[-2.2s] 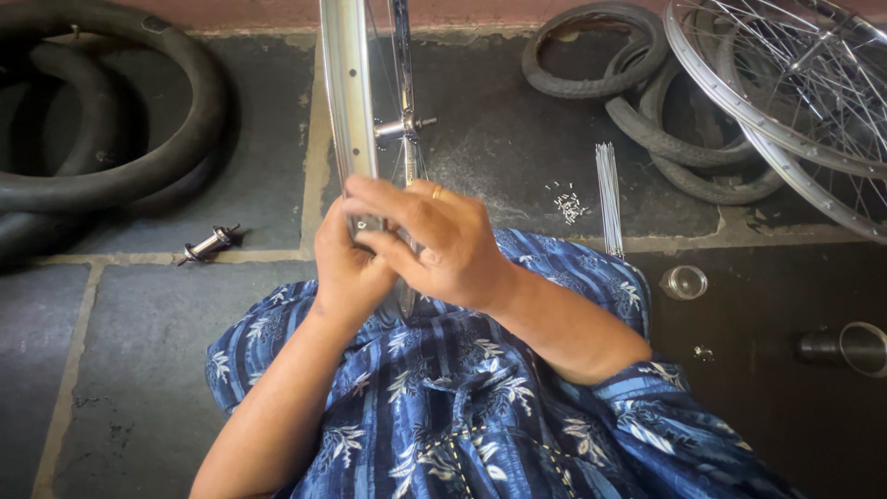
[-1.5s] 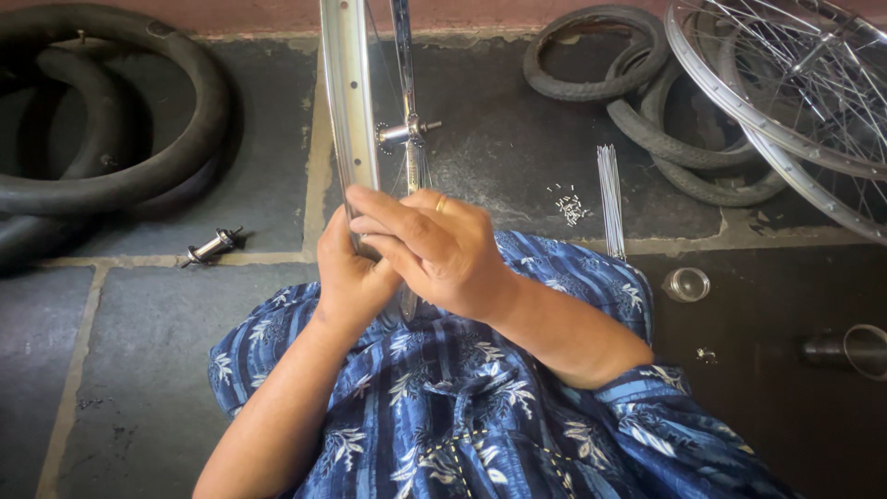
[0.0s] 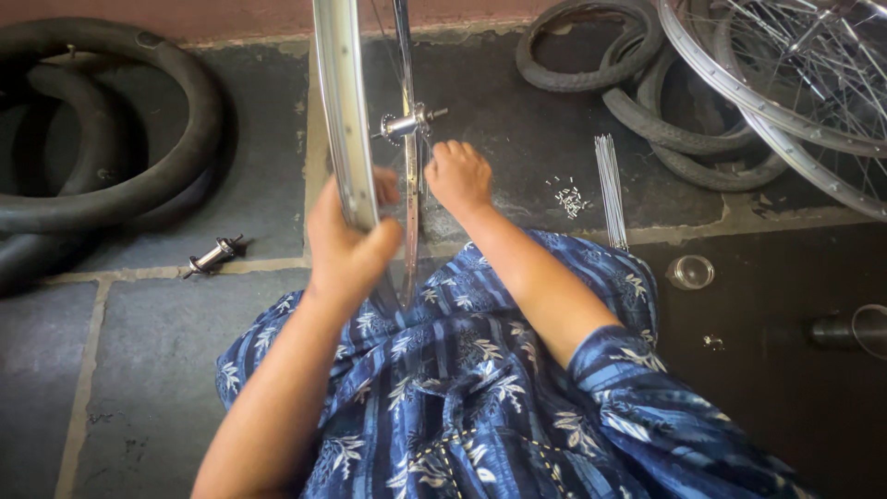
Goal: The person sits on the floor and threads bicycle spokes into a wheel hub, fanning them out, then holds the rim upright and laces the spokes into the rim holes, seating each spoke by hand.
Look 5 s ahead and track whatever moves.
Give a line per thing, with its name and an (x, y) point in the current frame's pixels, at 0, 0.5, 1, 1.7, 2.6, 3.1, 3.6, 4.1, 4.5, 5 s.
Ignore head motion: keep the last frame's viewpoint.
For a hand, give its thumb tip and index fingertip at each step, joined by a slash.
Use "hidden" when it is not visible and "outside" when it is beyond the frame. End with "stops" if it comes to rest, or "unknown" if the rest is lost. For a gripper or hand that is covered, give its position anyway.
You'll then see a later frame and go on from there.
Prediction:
silver bicycle rim: (352, 139) (369, 109) (377, 122) (379, 139) (363, 152) (328, 141) (351, 128) (362, 123) (382, 139) (388, 134)
chrome hub with threaded spokes: (406, 125) (402, 74) (417, 128) (417, 130) (405, 135) (403, 120) (395, 120) (396, 119) (403, 128) (387, 135)
thin steel spoke: (427, 144) (435, 167) (442, 187) hidden hidden hidden hidden hidden hidden hidden
small silver spoke nipple: hidden hidden hidden hidden hidden hidden hidden (544, 180) (392, 209) (392, 218)
left hand: (384, 217)/(385, 180) (405, 192)/(389, 159) (413, 188)/(393, 154) (430, 209)/(398, 208) (403, 248)/(399, 210) (381, 235)/(370, 206) (396, 226)/(391, 189) (404, 225)/(401, 196) (420, 234)/(409, 190) (437, 233)/(416, 197)
right hand: (435, 160)/(441, 160) (437, 194)/(436, 192) (453, 211)/(451, 218) (406, 162)/(384, 173) (530, 209)/(533, 199) (561, 224)/(576, 216) (566, 224)/(580, 218) (544, 180)/(545, 171) (412, 215)/(404, 202) (400, 244)/(384, 224)

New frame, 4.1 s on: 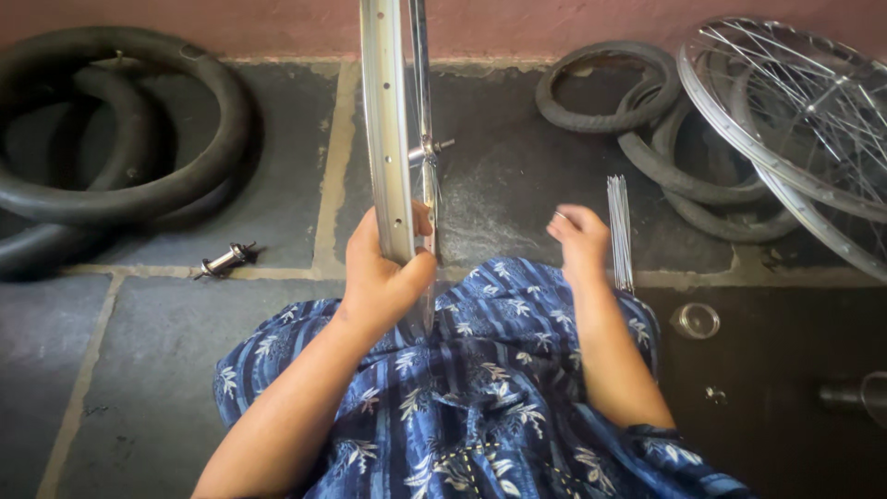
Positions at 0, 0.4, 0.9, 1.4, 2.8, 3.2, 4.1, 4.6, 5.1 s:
silver bicycle rim: (391, 152) (407, 169) (414, 164) (412, 163) (417, 178) (415, 178) (392, 187) (380, 168) (382, 136)
chrome hub with threaded spokes: (423, 151) (429, 160) (413, 166) (435, 165) (439, 166) (438, 167) (432, 173) (428, 161) (426, 118)
small silver spoke nipple: (559, 215) (413, 240) (412, 249) (412, 258) (415, 273) (412, 280) hidden hidden hidden
left hand: (420, 252)/(420, 224) (435, 262)/(429, 219) (452, 264)/(435, 226) (442, 266)/(431, 227) (451, 281)/(441, 249) (447, 282)/(438, 250) (416, 303)/(417, 279) (404, 259)/(411, 217) (414, 217)/(386, 174)
right hand: (558, 215)/(560, 207) (431, 247)/(425, 234) (418, 274)/(405, 255) (410, 287)/(410, 246) (418, 283)/(435, 237) (414, 284)/(427, 244) (452, 183)/(459, 182) (454, 191)/(459, 194) (459, 203)/(451, 195)

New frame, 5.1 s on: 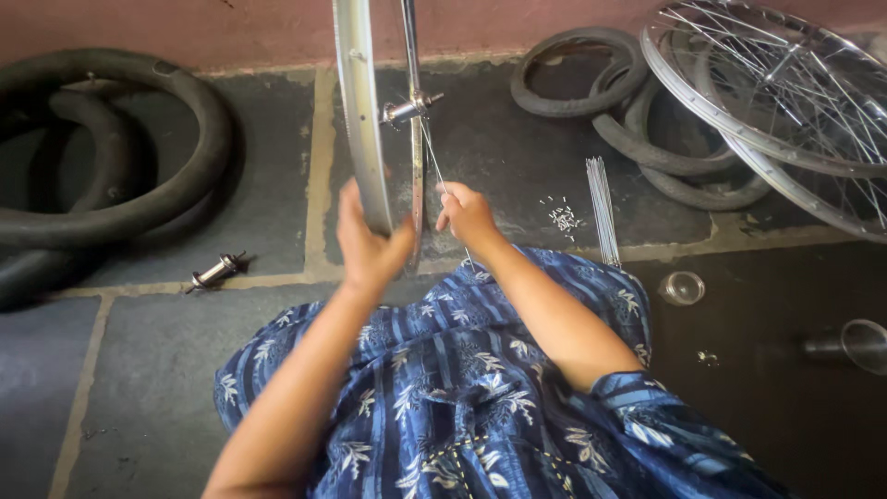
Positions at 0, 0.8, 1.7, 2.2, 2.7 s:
silver bicycle rim: (364, 132) (399, 155) (401, 165) (399, 183) (360, 175)
chrome hub with threaded spokes: (406, 111) (422, 151) (430, 154) (435, 160) (422, 149)
left hand: (402, 210)/(372, 169) (436, 213)/(410, 192) (443, 225)/(418, 216) (432, 270)/(429, 231) (405, 258)/(399, 235)
right hand: (445, 196)/(437, 190) (450, 202)/(441, 210) (422, 174)/(413, 187) (436, 213)/(419, 222) (569, 246)/(581, 242)

